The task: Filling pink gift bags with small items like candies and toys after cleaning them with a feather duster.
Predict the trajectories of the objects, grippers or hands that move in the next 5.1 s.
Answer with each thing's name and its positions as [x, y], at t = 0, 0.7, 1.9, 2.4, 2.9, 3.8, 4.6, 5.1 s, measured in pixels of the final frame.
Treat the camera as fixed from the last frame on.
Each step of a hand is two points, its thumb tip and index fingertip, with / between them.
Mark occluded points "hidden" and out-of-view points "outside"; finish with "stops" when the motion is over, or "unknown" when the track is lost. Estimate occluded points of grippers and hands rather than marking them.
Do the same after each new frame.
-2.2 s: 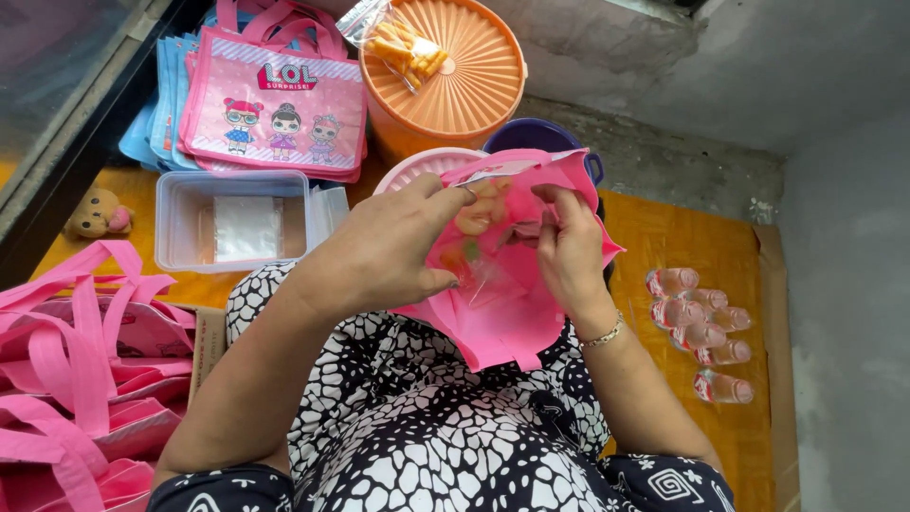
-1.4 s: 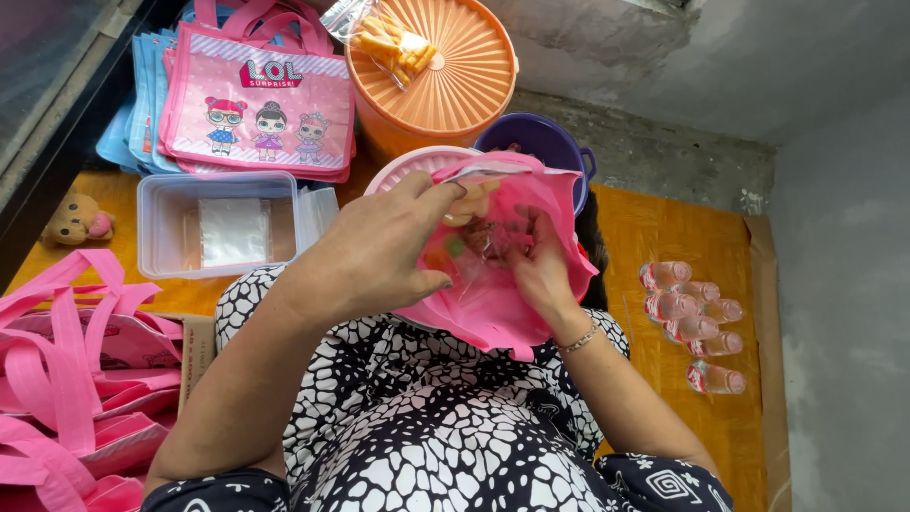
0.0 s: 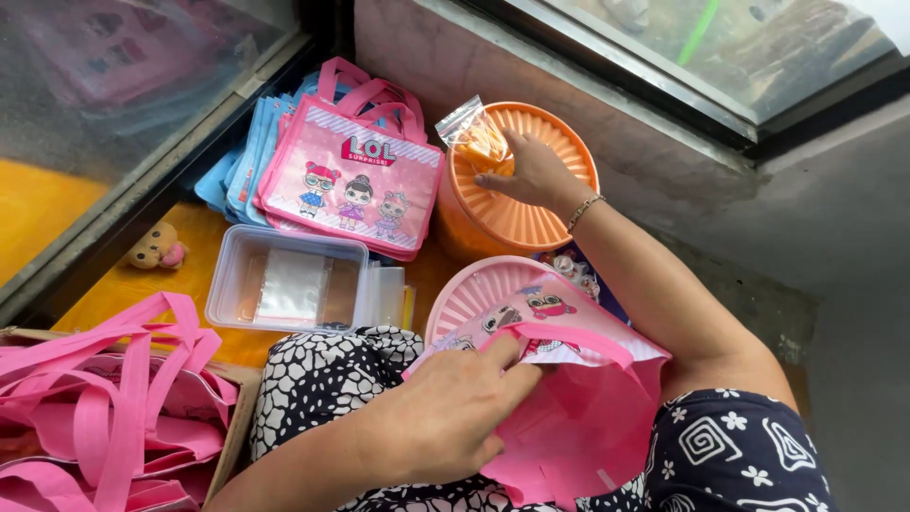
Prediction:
pink gift bag: [562, 405] [600, 430] [580, 469] [586, 462] [577, 460] [576, 451] [587, 437] [592, 443]
packet of orange snack sticks: [476, 138] [826, 262] [543, 414] [545, 411] [541, 411] [542, 418] [548, 393] [548, 386]
packet of pale round snacks: hidden hidden [553, 369] [550, 358] [556, 375] [567, 367] [603, 383] [613, 380]
left hand: [494, 435]/[521, 385] [503, 440]/[549, 361] [507, 415]/[536, 336] [508, 426]/[544, 344] [507, 425]/[539, 345] [510, 436]/[542, 347] [490, 396]/[536, 329] [504, 419]/[537, 337]
right hand: [484, 184]/[503, 137] [791, 315]/[761, 214] [553, 415]/[564, 370] [583, 429]/[568, 359] [567, 395]/[580, 357] [567, 382]/[585, 393] [774, 469]/[771, 466] outside

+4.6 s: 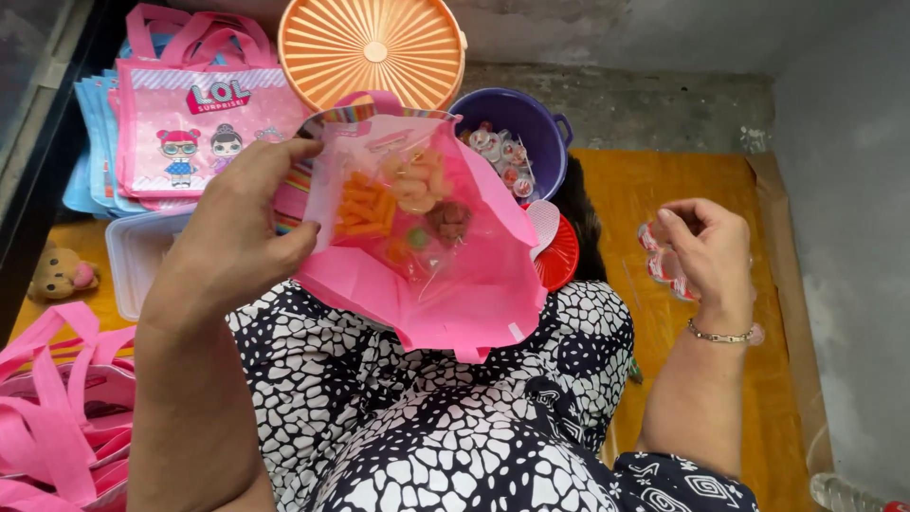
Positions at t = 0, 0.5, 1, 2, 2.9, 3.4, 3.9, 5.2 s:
pink gift bag: [424, 235] [430, 237] [420, 240] [391, 236] [397, 250] [398, 225] [393, 236] [423, 239]
packet of orange snack sticks: [358, 203] [370, 202] [360, 205] [325, 232] [324, 221] [335, 192] [331, 197] [359, 199]
packet of pale round snacks: [417, 178] [425, 171] [417, 171] [373, 203] [371, 206] [383, 175] [377, 187] [419, 186]
packet of brown snacks: [448, 222] [461, 211] [453, 211] [400, 233] [399, 250] [411, 220] [401, 232] [437, 226]
sealed clear drink cup: [672, 268] [672, 268] [685, 259] [375, 298] [345, 256] [336, 244] [324, 252] [350, 259]
left hand: [306, 227]/[318, 146] [321, 241]/[313, 151] [310, 248]/[302, 160] [295, 289]/[306, 163] [300, 246]/[304, 170] [302, 210]/[300, 163] [281, 197]/[307, 177] [289, 181]/[348, 143]
right hand: [666, 218]/[666, 218] [666, 308]/[716, 302] [675, 262]/[711, 251] [454, 300]/[478, 229] [346, 282]/[336, 226] [357, 270]/[349, 218] [332, 256]/[326, 199] [545, 153]/[527, 142]

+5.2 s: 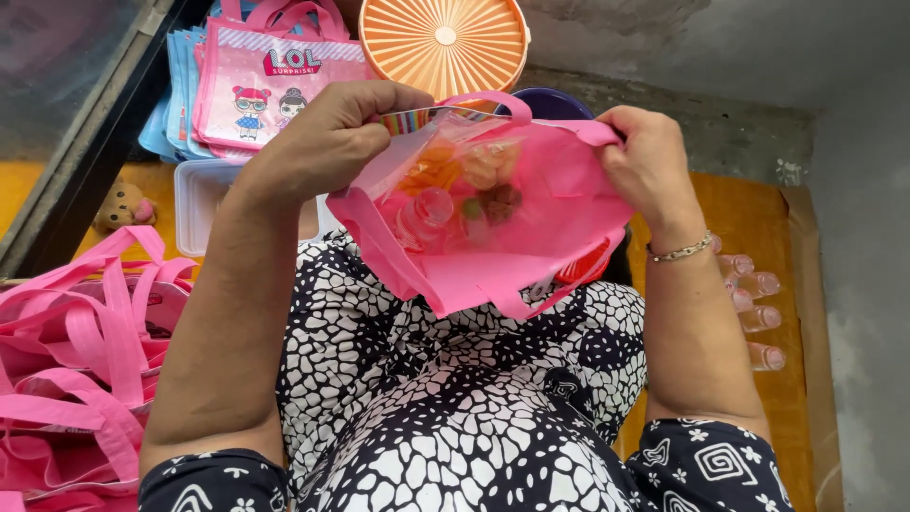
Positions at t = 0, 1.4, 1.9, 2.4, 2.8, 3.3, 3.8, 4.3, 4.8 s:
pink gift bag: [483, 213] [544, 179] [544, 183] [522, 200] [540, 218] [531, 218] [538, 211] [530, 217] [530, 200]
packet of orange snack sticks: [429, 168] [490, 168] [506, 164] hidden hidden hidden hidden hidden hidden
packet of pale round snacks: [488, 162] [542, 183] [549, 184] [539, 188] hidden hidden hidden hidden hidden
sealed clear drink cup: [425, 216] [478, 201] [487, 200] [480, 206] hidden hidden hidden hidden hidden
left hand: [376, 138]/[433, 110] [504, 122]/[501, 123] [513, 122]/[510, 123] [513, 150]/[501, 154] [536, 184]/[522, 185] [535, 183]/[523, 195] [542, 192]/[509, 197] [520, 197]/[503, 195] [521, 148]/[504, 134]
right hand: [608, 146]/[591, 134] [585, 215]/[581, 216] [609, 196]/[606, 197] [556, 209]/[559, 204] [551, 195]/[555, 196] [550, 186]/[557, 185] [546, 178]/[558, 185] [538, 174]/[561, 150] [546, 152]/[555, 149]

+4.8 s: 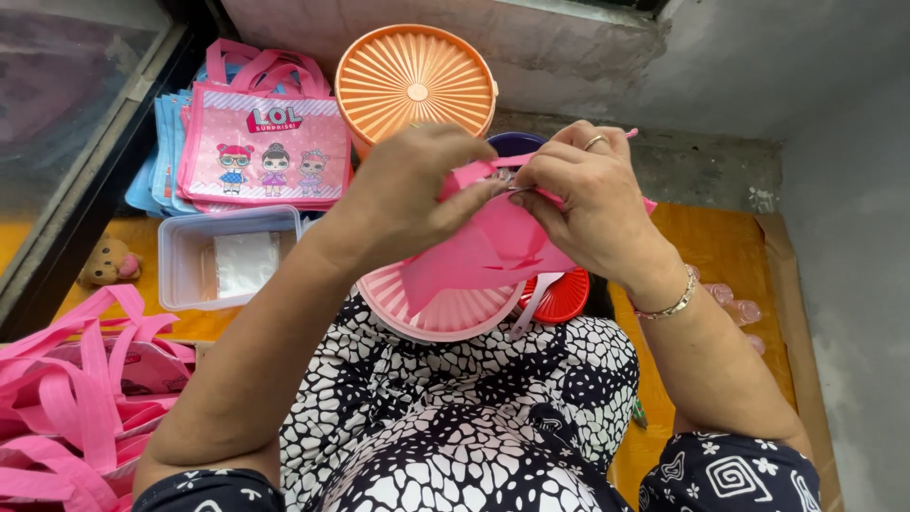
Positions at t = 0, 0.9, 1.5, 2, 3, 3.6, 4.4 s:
pink gift bag: [498, 242] [473, 236] [485, 243] [488, 225] [467, 234] [473, 256] [471, 272]
left hand: [486, 195]/[470, 182] [392, 246]/[388, 233] [408, 257]/[387, 228] [400, 238]/[402, 223] [380, 235]/[379, 246] [438, 246]/[431, 235] [414, 245]/[421, 242]
right hand: [512, 196]/[519, 193] [514, 207]/[538, 149] [634, 308]/[667, 299] [533, 268]/[513, 256] [545, 287]/[559, 215] [535, 247]/[572, 154] [569, 213]/[563, 226]

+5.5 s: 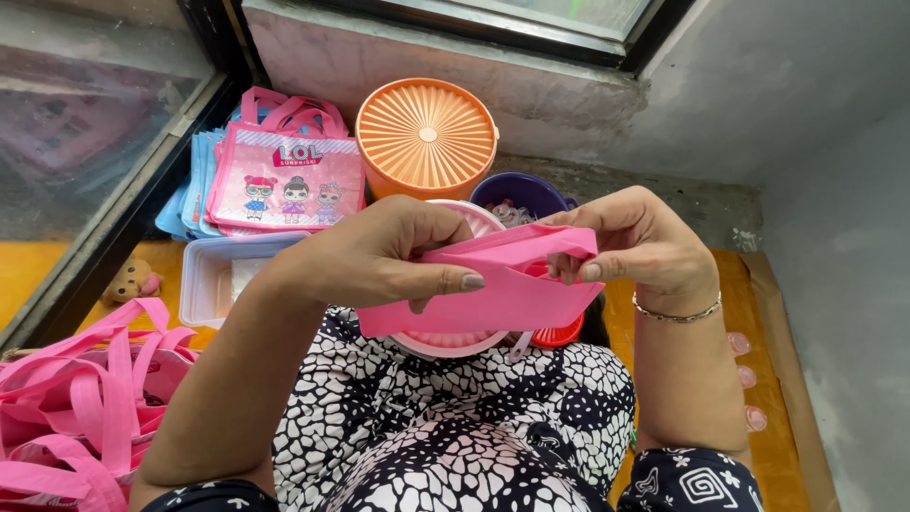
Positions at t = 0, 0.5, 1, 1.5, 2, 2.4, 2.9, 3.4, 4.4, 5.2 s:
pink gift bag: [483, 289] [483, 291] [492, 296] [490, 280] [492, 290] [490, 281] [481, 288] [489, 293] [451, 222] [408, 224]
brown feather duster: [590, 310] [590, 310] [590, 310] [590, 310] [590, 310] [590, 310] [590, 310] [590, 310] [691, 256] [405, 230]
left hand: [471, 284]/[459, 291] [472, 265]/[463, 277] [520, 241]/[516, 259] [519, 180]/[506, 205] [537, 231]/[531, 244] [496, 237]/[479, 224] [432, 237]/[447, 171] [435, 297]/[424, 255] [433, 220]/[436, 230] [384, 236]/[391, 234]
right hand: [585, 278]/[562, 246] [586, 257]/[589, 264] [592, 260]/[577, 258] [586, 183]/[602, 222] [579, 230]/[581, 251] [614, 153]/[623, 199] [534, 165]/[527, 158] [675, 256]/[660, 254] [665, 346]/[661, 338] [501, 373]/[489, 333]

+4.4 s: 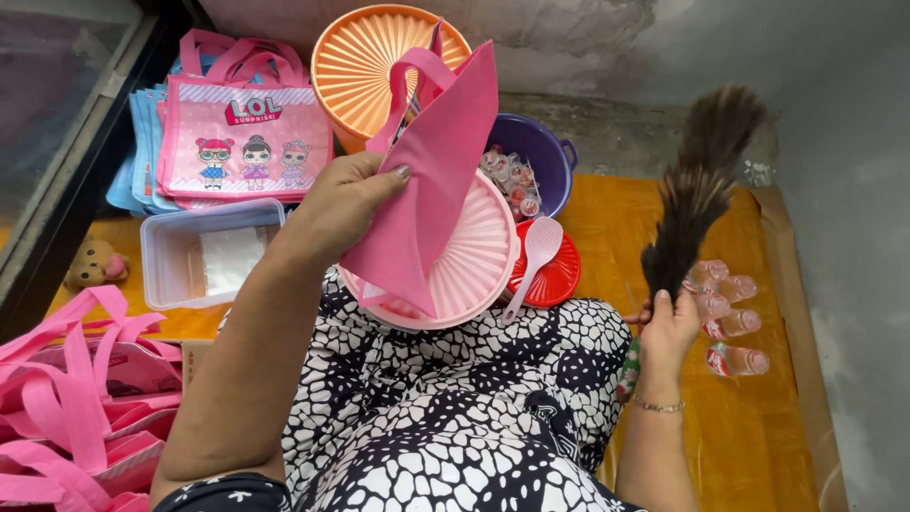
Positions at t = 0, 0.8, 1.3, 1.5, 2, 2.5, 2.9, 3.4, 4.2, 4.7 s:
pink gift bag: [424, 178] [375, 183] [278, 159] [185, 165] [317, 160] [470, 181] [461, 257] [442, 260] [406, 196] [440, 219]
brown feather duster: [694, 199] [368, 190] [455, 254] [526, 199] [572, 182] [641, 186] [564, 195] [507, 224] [508, 294] [586, 238]
left hand: [402, 177]/[408, 188] [348, 199]/[356, 196] [219, 185]/[221, 165] [135, 176]/[143, 142] [271, 176]/[295, 169] [387, 163]/[375, 169] [391, 173]/[393, 174] [383, 188]/[385, 183] [336, 141]/[348, 135] [390, 216]/[377, 146]
right hand: [663, 294]/[658, 286] [488, 339]/[473, 298] [553, 339]/[532, 307] [611, 296]/[596, 265] [609, 279]/[608, 255] [666, 296]/[670, 279] [629, 311]/[627, 290] [595, 334]/[591, 306] [586, 374]/[579, 380] [637, 370]/[629, 372]

